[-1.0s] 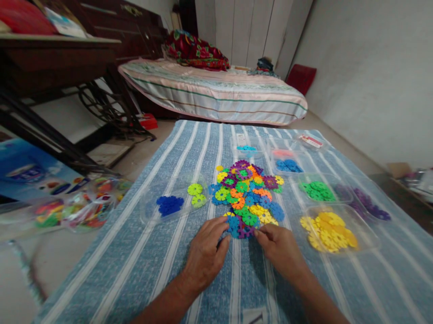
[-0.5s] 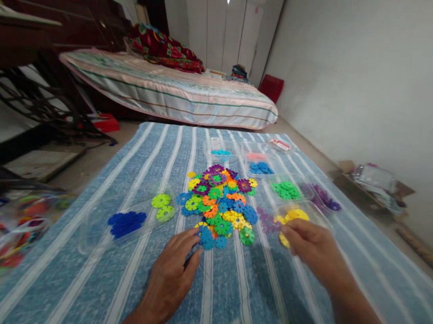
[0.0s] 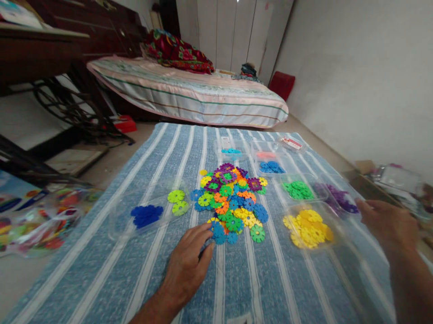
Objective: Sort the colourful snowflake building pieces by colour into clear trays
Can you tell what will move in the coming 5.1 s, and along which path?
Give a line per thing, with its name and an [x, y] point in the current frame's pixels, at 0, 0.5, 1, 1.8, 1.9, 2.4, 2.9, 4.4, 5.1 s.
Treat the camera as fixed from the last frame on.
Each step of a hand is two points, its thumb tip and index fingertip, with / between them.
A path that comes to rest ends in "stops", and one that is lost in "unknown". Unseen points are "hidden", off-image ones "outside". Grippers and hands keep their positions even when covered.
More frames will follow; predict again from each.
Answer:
green snowflake piece: [233, 223] [233, 223] [236, 225] [329, 235] stops
blue snowflake piece: [232, 238] [232, 238] [232, 238] [234, 240] [235, 240] [232, 243] [227, 257] [249, 212] hidden
left hand: [210, 243]/[214, 236] [211, 244]/[215, 235] [211, 244]/[215, 236] [219, 251]/[229, 242] [220, 252]/[229, 246] [224, 258]/[229, 258] [218, 251]/[224, 252] [214, 222]/[216, 227] [209, 222]/[212, 228]
right hand: [355, 199]/[357, 207] [243, 232]/[241, 226] [247, 232]/[242, 228] [238, 245]/[241, 239] [238, 244]/[241, 239] [243, 249]/[242, 258] [232, 255]/[233, 268] [251, 213]/[254, 223] [238, 193]/[237, 198]

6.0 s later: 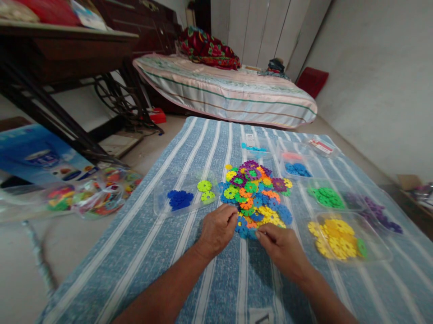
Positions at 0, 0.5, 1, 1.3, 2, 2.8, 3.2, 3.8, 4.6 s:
light blue snowflake piece: [252, 234] [253, 236] [264, 140] hidden hidden hidden hidden hidden hidden
blue snowflake piece: hidden [240, 224] [240, 224] [240, 224] [241, 219] [303, 163] hidden hidden hidden
right hand: [258, 233]/[257, 243] [256, 241]/[255, 242] [270, 139]/[273, 140] [257, 196]/[255, 201] [243, 227]/[242, 228] [316, 158]/[317, 157] [278, 212]/[275, 212] [259, 223]/[255, 217] [278, 197]/[277, 197]

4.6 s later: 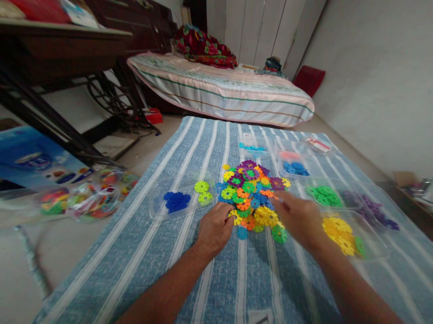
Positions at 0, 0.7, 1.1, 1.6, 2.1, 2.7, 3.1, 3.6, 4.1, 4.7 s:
green snowflake piece: [279, 234] [279, 234] [279, 234] [279, 234] [279, 234] [279, 234] [279, 234] [279, 234] [280, 233] [337, 192]
light blue snowflake piece: [242, 233] [244, 238] [252, 244] [271, 226] [261, 147] hidden hidden hidden hidden hidden
yellow snowflake piece: [236, 218] [234, 215] [235, 215] [234, 217] [234, 218] [245, 220] [270, 223] hidden hidden hidden
left hand: [231, 217]/[234, 213] [234, 218]/[235, 211] [236, 219]/[237, 210] [235, 221]/[237, 209] [235, 220]/[239, 211] [239, 223]/[245, 216] [244, 229]/[247, 225] [240, 223]/[245, 221] [241, 221]/[244, 222] [242, 220]/[244, 220]
right hand: [276, 197]/[275, 196] [247, 244]/[245, 240] [258, 246]/[260, 252] [275, 223]/[277, 233] [271, 141]/[269, 148] [251, 223]/[244, 221] [276, 230]/[271, 235] [292, 239]/[290, 233] [279, 238]/[282, 231] [338, 197]/[339, 197]

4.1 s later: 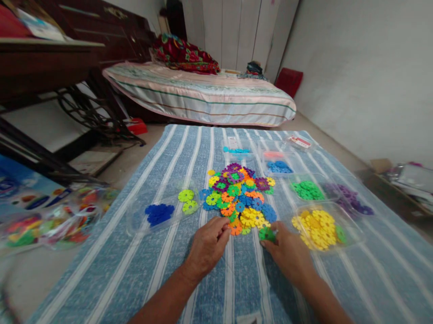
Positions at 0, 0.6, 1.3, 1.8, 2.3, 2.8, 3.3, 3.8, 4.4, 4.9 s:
green snowflake piece: [340, 234] [340, 234] [339, 235] [332, 187] hidden hidden hidden hidden hidden hidden
green snowflake piece: [267, 235] [313, 188] hidden hidden hidden hidden hidden hidden hidden hidden
pile of mixed-colour snowflake pieces: [238, 197] [238, 197] [238, 197] [238, 197] [236, 199] [238, 200] [238, 201] [236, 201] [237, 211] [236, 210]
left hand: [227, 228]/[230, 229] [228, 226]/[231, 226] [228, 228]/[231, 228] [228, 229]/[231, 229] [228, 218]/[223, 201] [232, 201]/[215, 190] [229, 197]/[213, 188] [245, 232]/[233, 211] [224, 186]/[211, 181] [231, 177]/[222, 172]
right hand: [267, 240]/[270, 232] [316, 192]/[318, 192] [344, 223]/[338, 227] [339, 189]/[343, 182] [249, 200]/[254, 187] [249, 186]/[258, 179] [250, 190]/[250, 185] [250, 215]/[247, 206] [250, 186]/[257, 179] [248, 189]/[249, 181]

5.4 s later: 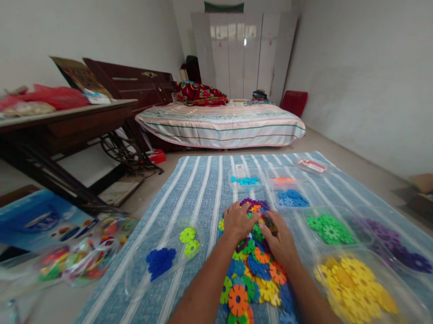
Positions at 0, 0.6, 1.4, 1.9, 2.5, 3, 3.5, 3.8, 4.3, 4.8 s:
pile of mixed-colour snowflake pieces: [252, 257] [254, 260] [253, 266] [251, 258] [252, 261] stops
left hand: [258, 213]/[249, 205] [266, 207]/[260, 199] [256, 240]/[255, 227] [243, 251]/[233, 235] [242, 258]/[236, 239] [231, 253]/[228, 240] [232, 252]/[231, 242] [232, 254]/[232, 244] [229, 256]/[233, 244] [227, 255]/[232, 245]
right hand: [261, 225]/[264, 212] [267, 222]/[263, 215] [266, 232]/[261, 229] [271, 261]/[270, 244] [273, 286]/[274, 254] [280, 292]/[273, 275] unknown

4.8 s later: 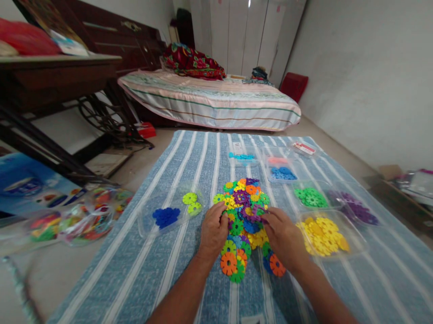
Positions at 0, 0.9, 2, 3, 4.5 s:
orange snowflake piece: [277, 265] [279, 264] [274, 153] hidden hidden
right hand: [269, 221]/[261, 218] [282, 265]/[276, 256] [286, 148]/[287, 148] [302, 182]/[292, 180] [301, 189]/[289, 182]

